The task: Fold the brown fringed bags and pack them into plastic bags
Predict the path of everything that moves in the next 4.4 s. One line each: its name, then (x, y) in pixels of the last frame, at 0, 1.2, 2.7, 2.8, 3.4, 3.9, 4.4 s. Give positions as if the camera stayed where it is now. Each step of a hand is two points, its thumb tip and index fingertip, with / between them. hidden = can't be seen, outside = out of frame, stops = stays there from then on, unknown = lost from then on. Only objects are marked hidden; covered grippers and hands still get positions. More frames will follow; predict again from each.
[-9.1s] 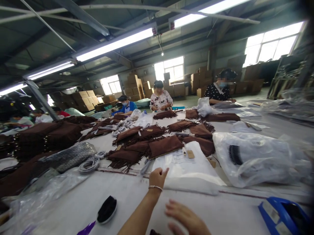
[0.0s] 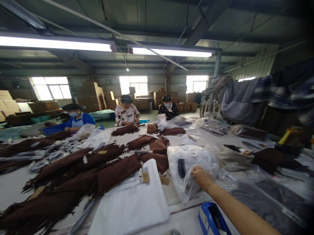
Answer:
right hand: (195, 175)/(192, 177) outside unknown

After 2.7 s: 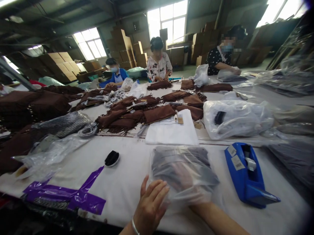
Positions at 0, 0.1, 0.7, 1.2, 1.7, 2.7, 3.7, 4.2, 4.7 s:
brown fringed bag: (183, 167) (183, 167) (183, 167) (183, 167) (183, 167) (193, 184) (201, 185) (196, 186) (172, 180)
frosted plastic bag: (182, 178) (182, 178) (184, 186) (187, 190) (186, 181) (189, 193) stops
left hand: (162, 198)/(170, 189) (155, 198)/(167, 187) (149, 218)/(165, 200) (142, 228)/(160, 205) (151, 213)/(155, 189) (176, 183)/(175, 180) (178, 180)/(175, 182) stops

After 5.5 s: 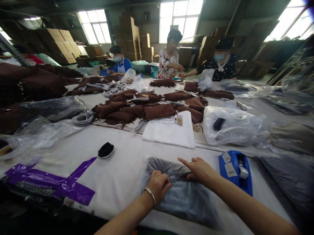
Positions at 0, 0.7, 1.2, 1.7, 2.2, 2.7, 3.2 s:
brown fringed bag: (179, 188) (178, 187) (175, 187) (178, 185) (175, 184) stops
frosted plastic bag: (180, 194) (179, 194) (177, 193) (179, 192) (175, 191) (177, 192) (175, 189)
left hand: (170, 184)/(168, 186) (171, 186)/(169, 184) (164, 183)/(162, 184) (165, 186)/(163, 188) (143, 178)/(141, 180) (143, 179)/(142, 180) (144, 178)/(143, 179)
right hand: (191, 177)/(180, 159) (198, 171)/(193, 168) (187, 189)/(192, 188) (191, 172)/(189, 161) (261, 187)/(258, 185) unknown

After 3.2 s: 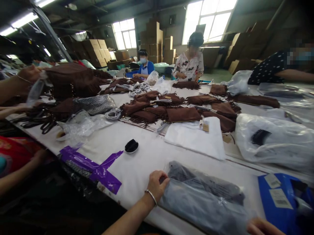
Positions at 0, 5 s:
left hand: (168, 180)/(167, 180) (138, 108)/(137, 104)

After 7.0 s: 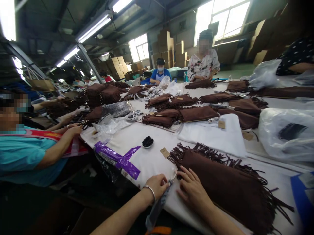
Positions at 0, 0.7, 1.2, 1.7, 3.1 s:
brown fringed bag: (223, 186) (224, 185) (217, 182) (212, 186) (225, 194)
left hand: (169, 185)/(168, 184) (184, 182)/(184, 192) (171, 162)/(185, 166) (180, 168)/(179, 157) (242, 229)/(268, 229)
right hand: (179, 188)/(178, 186) (197, 195)/(186, 176) (201, 191)/(186, 177) (186, 213)/(182, 197) (257, 214)/(250, 207)

